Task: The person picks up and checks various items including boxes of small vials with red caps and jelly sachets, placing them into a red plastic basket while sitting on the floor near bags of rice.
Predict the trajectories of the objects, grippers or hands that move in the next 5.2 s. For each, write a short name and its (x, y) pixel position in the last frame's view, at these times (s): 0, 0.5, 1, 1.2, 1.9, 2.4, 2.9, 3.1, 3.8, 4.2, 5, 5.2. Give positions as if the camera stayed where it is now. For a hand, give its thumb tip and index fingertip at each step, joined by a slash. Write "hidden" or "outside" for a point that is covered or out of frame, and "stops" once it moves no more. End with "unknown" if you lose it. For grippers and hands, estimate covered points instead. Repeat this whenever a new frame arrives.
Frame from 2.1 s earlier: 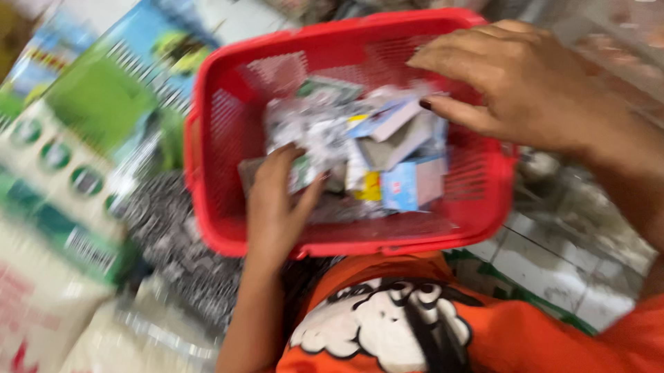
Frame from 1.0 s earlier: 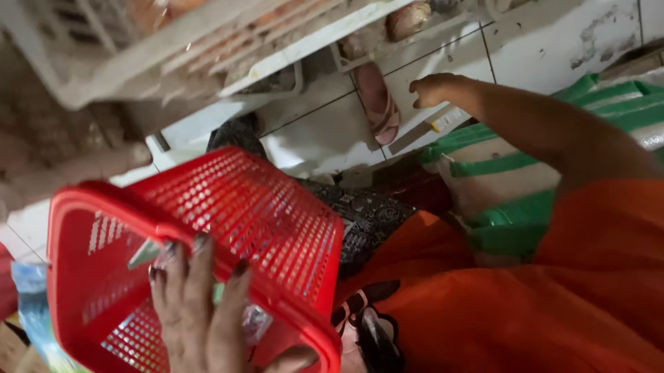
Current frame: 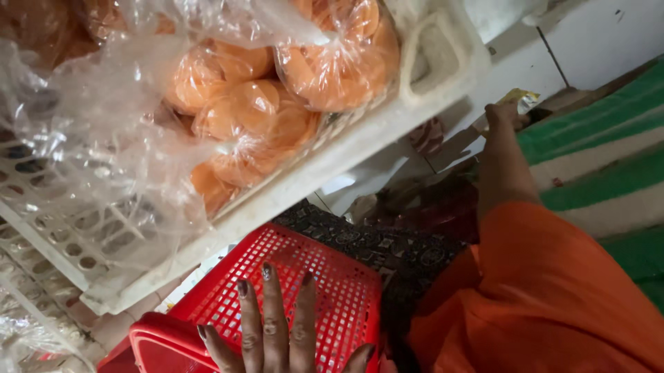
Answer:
red plastic basket: (265, 306) (237, 329) outside outside outside stops
yellow agar-agar sachet stack: (510, 106) (468, 110) (394, 180) (378, 223) outside outside outside outside outside outside outside outside
left hand: (367, 348)/(299, 280) (350, 339)/(292, 277) outside/(280, 351) outside outside outside outside outside outside outside outside outside
right hand: (487, 108)/(513, 97) (436, 117)/(472, 96) (347, 172)/(370, 146) (313, 196)/(328, 168) (265, 321)/(275, 293) outside unknown

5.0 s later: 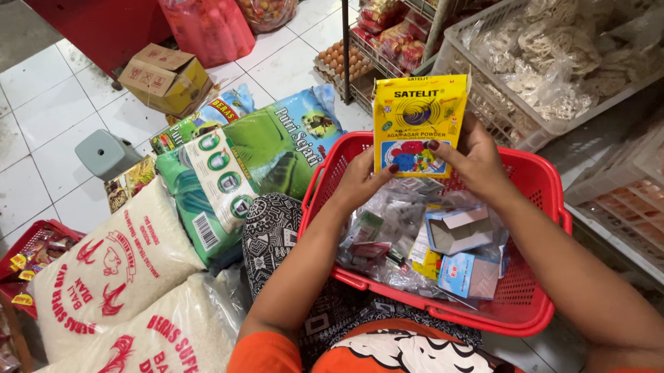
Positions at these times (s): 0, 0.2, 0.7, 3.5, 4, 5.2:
yellow agar-agar sachet stack: (418, 124) (420, 127) (389, 123) hidden hidden hidden
yellow agar-agar sachet stack: (425, 254) (425, 254) (425, 254) (425, 254) (425, 254) (403, 191)
empty light blue carton: (459, 229) (459, 229) (459, 229) (459, 229) (440, 229) hidden
left hand: (396, 168)/(394, 151) (391, 164)/(390, 146) (383, 168)/(385, 157) (400, 185)/(399, 166) (384, 190)/(381, 174) (373, 180)/(373, 163)
right hand: (433, 147)/(439, 113) (428, 154)/(432, 123) (420, 164)/(424, 138) (574, 201)/(561, 170) (437, 217)/(420, 208) (443, 179)/(416, 158)

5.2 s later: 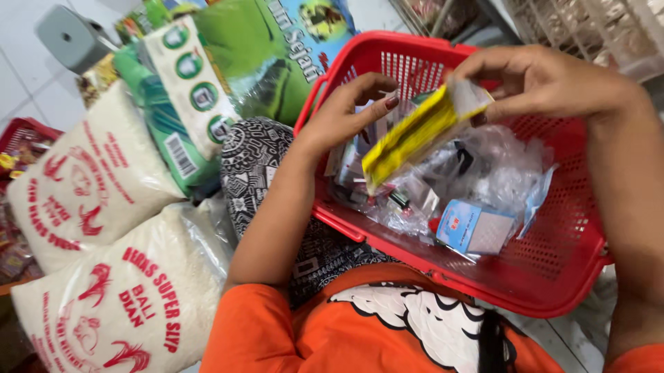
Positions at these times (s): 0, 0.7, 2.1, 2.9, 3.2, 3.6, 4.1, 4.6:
yellow agar-agar sachet stack: (425, 130) (469, 117) (402, 101) (419, 76) (419, 74) (419, 73) (416, 71) (404, 80)
left hand: (389, 110)/(393, 86) (449, 113)/(461, 79) (399, 87)/(370, 91) (402, 113)/(377, 78) (401, 111)/(376, 78) (402, 111)/(376, 80) (402, 110)/(380, 80) (387, 114)/(366, 70)
right hand: (481, 117)/(450, 85) (451, 101)/(426, 98) (429, 96)/(422, 81) (460, 69)/(466, 23) (462, 68)/(471, 25) (467, 59)/(474, 29) (463, 58)/(469, 25) (451, 70)/(456, 30)

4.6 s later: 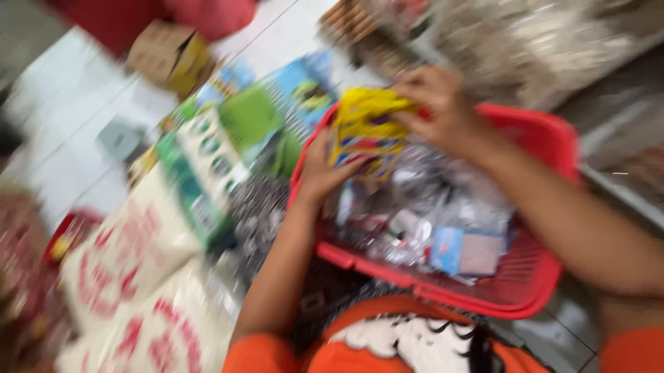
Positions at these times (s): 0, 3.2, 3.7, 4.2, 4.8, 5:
light blue vial box: (466, 252) (466, 252) (466, 252) (466, 252) (471, 235) (474, 249)

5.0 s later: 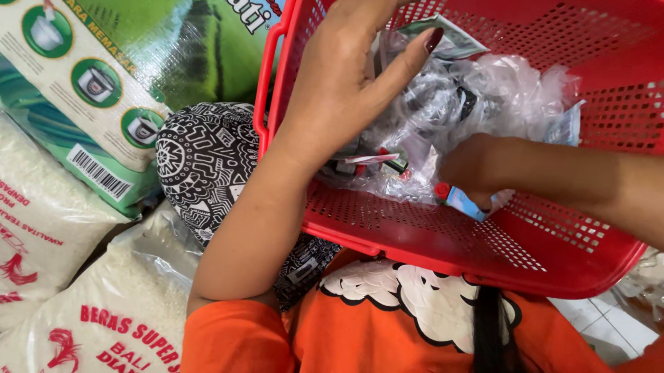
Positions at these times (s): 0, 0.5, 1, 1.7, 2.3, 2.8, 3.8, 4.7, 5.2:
light blue vial box: (475, 197) (460, 131) (451, 98) (398, 87) (381, 70) (388, 69) (429, 93) (432, 94) (431, 85)
red-capped green vial: hidden hidden (450, 162) (450, 162) (427, 131) (431, 119) (433, 90) (439, 84) (422, 72)
red-capped green vial: hidden hidden (481, 169) (481, 169) hidden hidden (423, 65) (429, 57) (411, 41)
left hand: (429, 42)/outside (441, 77)/(430, 37) (397, 103)/outside (364, 93)/(333, 12) (360, 82)/(318, 3) (381, 100)/(320, 2) (421, 125)/(378, 29) (419, 117)/(375, 30) (413, 111)/(365, 19)
right hand: (484, 198)/(466, 181) (492, 167)/(478, 155) (498, 123)/(491, 112) (473, 85)/(435, 31) (445, 146)/(443, 121) (447, 136)/(427, 101) (437, 111)/(415, 53) (442, 104)/(445, 49) (436, 89)/(433, 52)

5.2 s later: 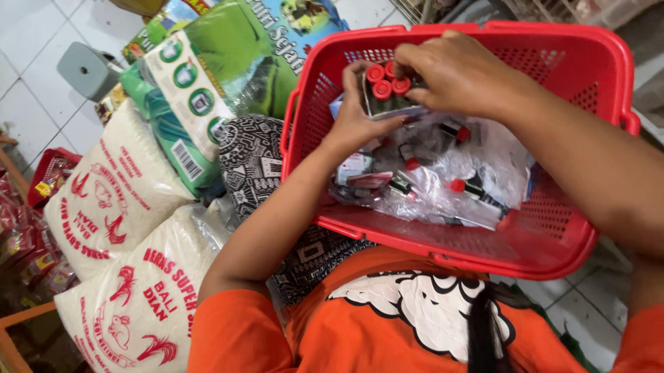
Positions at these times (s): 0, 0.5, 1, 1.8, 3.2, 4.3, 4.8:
light blue vial box: (403, 91) (391, 77) (382, 79) (384, 69) (404, 87) (404, 98) (399, 94)
red-capped green vial: (400, 87) (388, 76) (376, 72) (379, 69) (398, 87) (400, 92) (397, 87)
red-capped green vial: (393, 69) (375, 62) (363, 60) (366, 54) (388, 70) (390, 76) (387, 70)
red-capped dark vial: (454, 131) (454, 131) (458, 145) hidden (460, 19) (423, 71) (412, 90)
red-capped green vial: (409, 156) (409, 156) (409, 156) (403, 152) (425, 37) (399, 83) (397, 77)
left hand: (404, 121)/(368, 62) (391, 105)/(357, 63) (382, 101)/(345, 60) (386, 98)/(343, 53) (396, 118)/(368, 63) (394, 120)/(372, 72) (392, 116)/(369, 67)
right hand: (411, 98)/(406, 73) (461, 59)/(464, 49) (455, 145)/(453, 142) (423, 159)/(419, 145) (442, 46)/(434, 15) (438, 82)/(421, 54) (429, 85)/(421, 63)

